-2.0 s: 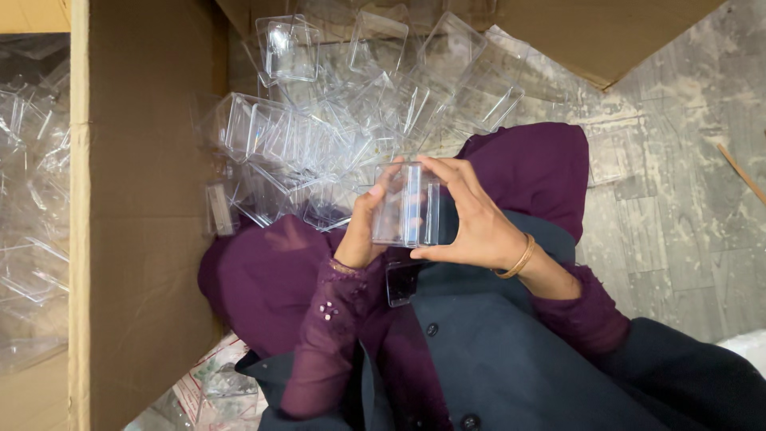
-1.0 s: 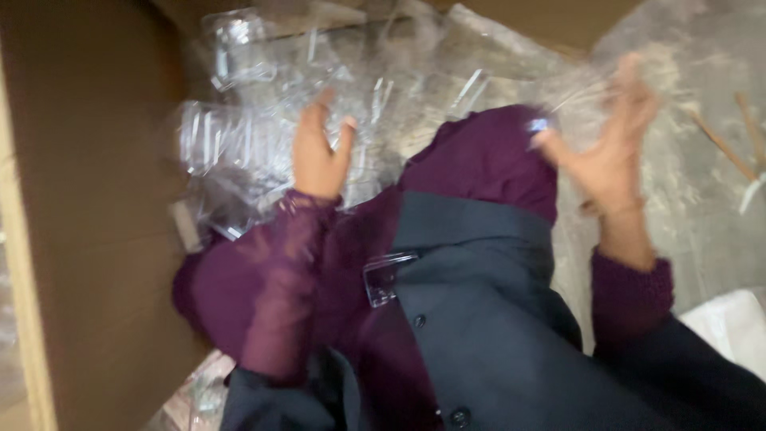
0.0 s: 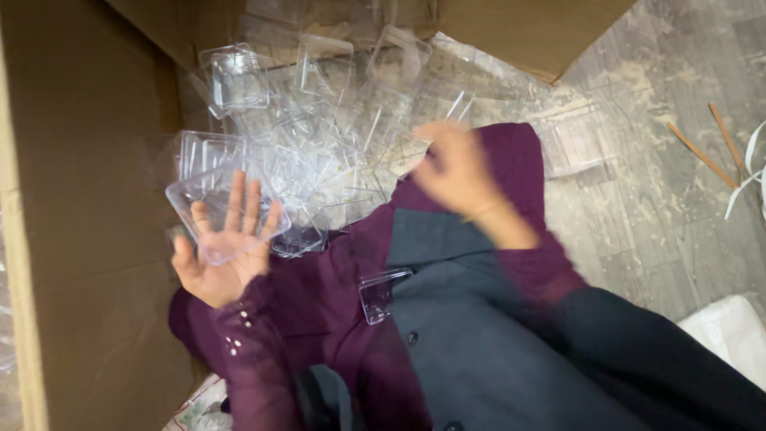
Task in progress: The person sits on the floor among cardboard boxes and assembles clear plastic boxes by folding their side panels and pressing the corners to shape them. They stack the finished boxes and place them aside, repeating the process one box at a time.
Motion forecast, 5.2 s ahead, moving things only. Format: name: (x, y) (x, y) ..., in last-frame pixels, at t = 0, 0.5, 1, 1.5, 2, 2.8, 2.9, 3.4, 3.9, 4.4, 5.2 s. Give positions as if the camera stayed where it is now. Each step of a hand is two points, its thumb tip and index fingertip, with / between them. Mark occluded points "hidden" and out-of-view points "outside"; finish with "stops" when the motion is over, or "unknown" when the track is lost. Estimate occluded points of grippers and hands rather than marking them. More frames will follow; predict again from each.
clear plastic box: (227, 213) (245, 257) (281, 237) (312, 221) (359, 208) (368, 197) (370, 199) (503, 62) (615, 95) (624, 97) (624, 97)
clear plastic box half: hidden (330, 207) (325, 199) (364, 156) (389, 185) (389, 194) (390, 196) (514, 79) (611, 108) hidden hidden
clear plastic box: hidden hidden hidden hidden hidden hidden hidden hidden hidden (357, 91) (280, 153)
left hand: (179, 240)/(196, 197) (188, 290)/(195, 219) (231, 245)/(253, 207) (263, 222)/(288, 190) (321, 188)/(348, 173) (340, 179)/(367, 168) (345, 181)/(368, 171) (362, 160)/(355, 141) (401, 119)/(379, 69) (378, 113)/(357, 62) (279, 185)/(267, 154)
right hand: (425, 167)/(427, 139) (343, 207)/(337, 191) (341, 199)/(340, 185) (393, 162)/(391, 144) (396, 231)/(381, 151) (398, 241)/(370, 154) (396, 243)/(369, 155) (484, 127)/(529, 46) (573, 120)/(630, 79) (574, 119)/(638, 80) (422, 145)/(429, 130)

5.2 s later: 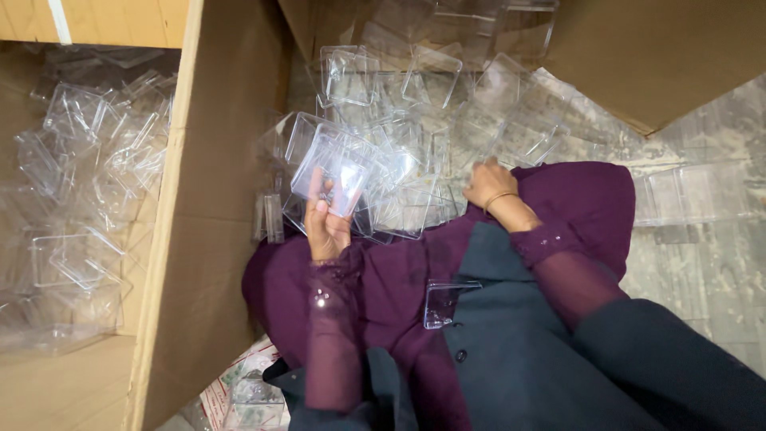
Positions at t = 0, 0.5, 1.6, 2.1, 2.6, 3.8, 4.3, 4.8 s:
clear plastic box: (332, 174) (388, 198) (390, 205) (394, 211) (399, 210) (410, 222) (761, 177) (765, 200)
clear plastic box half: (479, 153) (455, 159) (418, 192) (419, 196) (419, 200) (426, 209) (723, 156) (740, 191)
left hand: (324, 204)/(319, 171) (360, 209)/(377, 180) (362, 176)/(392, 166) (364, 178)/(393, 172) (372, 179)/(399, 171) (384, 186)/(412, 183) (312, 179)/(338, 171) (300, 182)/(331, 173)
right hand: (468, 188)/(478, 175) (478, 154)/(467, 133) (419, 231)/(423, 155) (414, 231)/(418, 147) (415, 240)/(406, 159) (417, 249)/(411, 170) (658, 181)/outside (678, 204)/(755, 167)

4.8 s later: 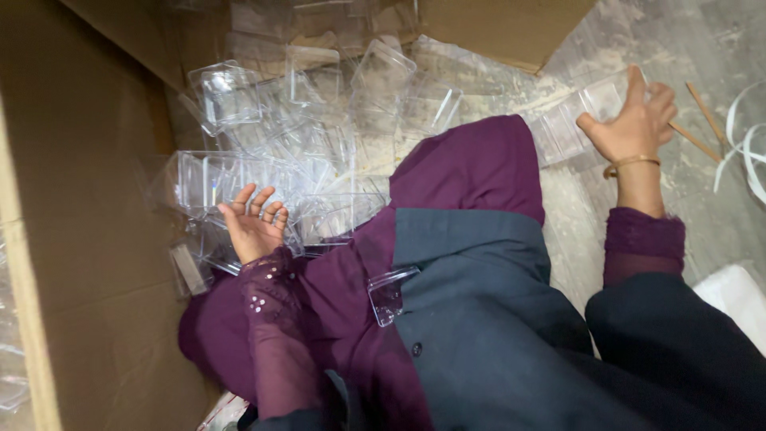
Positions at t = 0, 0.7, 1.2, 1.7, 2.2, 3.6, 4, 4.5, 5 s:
clear plastic box: (619, 98) (600, 102) stops
clear plastic box: hidden (449, 105) (362, 93) (305, 185) (303, 183) (314, 203) (316, 196) (323, 199) (328, 201)
clear plastic box half: hidden hidden hidden hidden (363, 161) (336, 191) (336, 188) (342, 192) (345, 194)
left hand: (219, 207)/(252, 187) (223, 202)/(256, 178) (238, 192)/(263, 166) (252, 186)/(263, 162) (268, 185)/(269, 160) (286, 186)/(306, 166) (290, 184)/(310, 161) (296, 186)/(315, 166) (300, 185)/(321, 170)
right hand: (582, 122)/(634, 69) (462, 106)/(469, 103) (379, 112)/(379, 81) (334, 181)/(328, 156) (378, 159)/(363, 141) (340, 225)/(299, 163) (340, 225)/(299, 151) (350, 228)/(307, 158) (347, 232)/(310, 164)

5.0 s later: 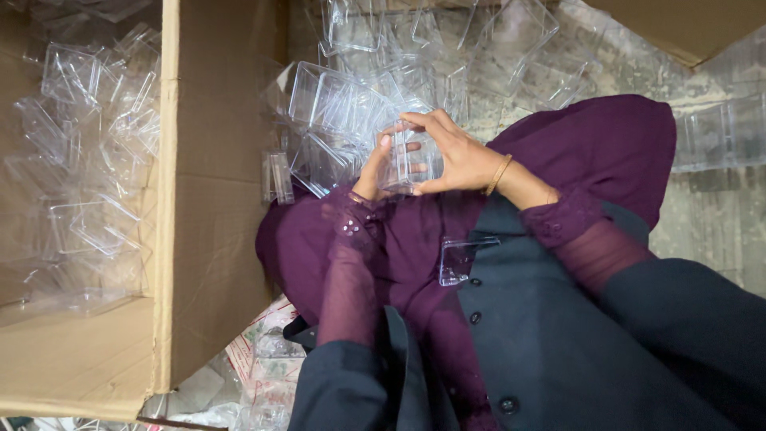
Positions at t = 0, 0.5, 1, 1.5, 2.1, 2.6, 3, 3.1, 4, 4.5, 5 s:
clear plastic box: (407, 158) (478, 125) outside stops
clear plastic box half: (425, 156) (490, 127) outside hidden hidden hidden hidden hidden hidden hidden hidden
clear plastic box: hidden hidden hidden hidden (533, 80) (376, 156) (369, 154) (377, 151) (402, 157) (404, 156) (484, 115)
clear plastic box half: hidden hidden hidden hidden hidden hidden (412, 121) (418, 122) (424, 153) (424, 153) (497, 117)
left hand: (383, 136)/(404, 126) (366, 132)/(394, 120) (320, 132)/(355, 121) (320, 132)/(358, 121) (328, 132)/(363, 115) (336, 139)/(341, 109) (330, 138)/(353, 112) (339, 134)/(364, 110) (378, 131)/(405, 124) (378, 134)/(403, 127) (339, 127)/(363, 112)
right hand: (419, 194)/(403, 115) (473, 164)/(486, 89) outside outside (548, 55)/(549, 56) (394, 148)/(392, 146) (422, 132)/(426, 111) (436, 135)/(437, 112) (419, 193)/(405, 105) (419, 196)/(402, 111) (476, 157)/(503, 61)

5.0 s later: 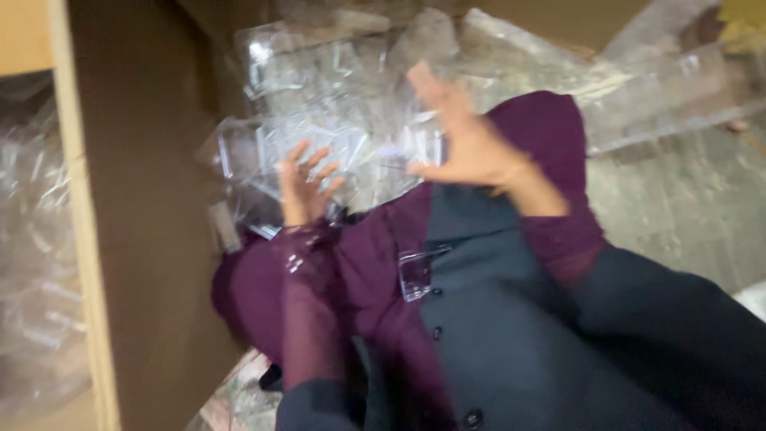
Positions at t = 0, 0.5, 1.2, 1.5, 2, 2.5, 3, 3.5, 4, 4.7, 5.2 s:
clear plastic box: (416, 132) (762, 61) hidden hidden hidden hidden hidden hidden hidden hidden hidden
clear plastic box half: (429, 132) outside hidden hidden hidden hidden hidden hidden hidden hidden hidden
clear plastic box: hidden hidden hidden (457, 91) (330, 171) (287, 181) (314, 180) (346, 179) (349, 182) (354, 183) (368, 195)
clear plastic box half: hidden hidden hidden hidden hidden (373, 160) (342, 159) (366, 169) (367, 175) (368, 179) (372, 189)
left hand: (284, 164)/(307, 144) (250, 171)/(282, 151) (247, 175)/(281, 153) (250, 175)/(285, 149) (318, 173)/(306, 137) (235, 178)/(266, 139) (278, 163)/(313, 141) (306, 160)/(341, 145) (315, 161)/(347, 147) (323, 160)/(356, 153) (346, 168)/(357, 156)
right hand: (418, 171)/(422, 81) (727, 85)/outside (447, 124)/(449, 113) (463, 102)/(461, 98) (344, 187)/(340, 162) (396, 179)/(387, 163) (349, 182)/(344, 152) (369, 209)/(345, 126) (369, 218)/(337, 140) (366, 220)/(339, 145) (358, 180)/(358, 159)

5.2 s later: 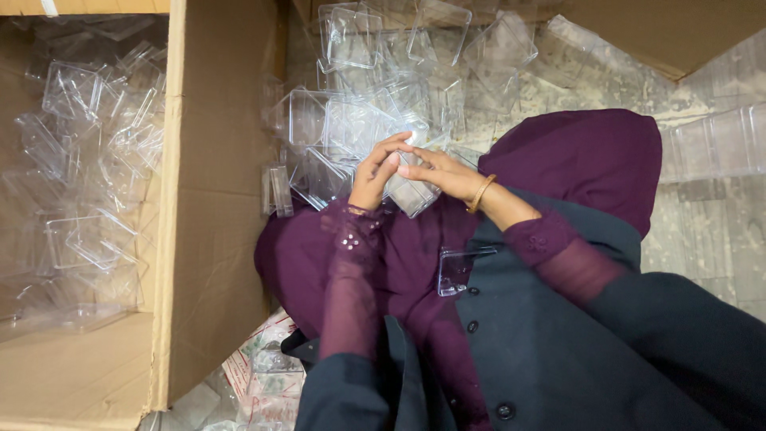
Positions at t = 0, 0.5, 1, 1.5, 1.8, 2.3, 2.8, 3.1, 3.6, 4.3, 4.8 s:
clear plastic box: (410, 188) (411, 184) (403, 182) (397, 170) (399, 165) (405, 167) (404, 174) (399, 167) (399, 167) (395, 190) (446, 167)
clear plastic box half: (415, 183) (416, 178) (406, 178) (399, 164) (402, 160) (407, 162) (406, 168) (400, 159) (401, 162) (397, 186) (453, 166)
left hand: (395, 157)/(407, 148) (390, 153)/(407, 142) (381, 149)/(395, 150) (363, 143)/(383, 133) (369, 145)/(384, 133) (374, 146)/(386, 131) (369, 148)/(386, 145) (359, 143)/(381, 137) (351, 145)/(386, 132) (361, 157)/(390, 159) (343, 143)/(358, 139)
right hand: (405, 172)/(405, 152) (406, 160)/(403, 163) (398, 169)/(408, 146) (408, 194)/(408, 147) (409, 190)/(410, 134) (424, 157)/(410, 146) (423, 166)/(410, 155) (405, 200)/(410, 144) (406, 193)/(412, 151) (409, 188)/(403, 177) (449, 179)/(451, 133)

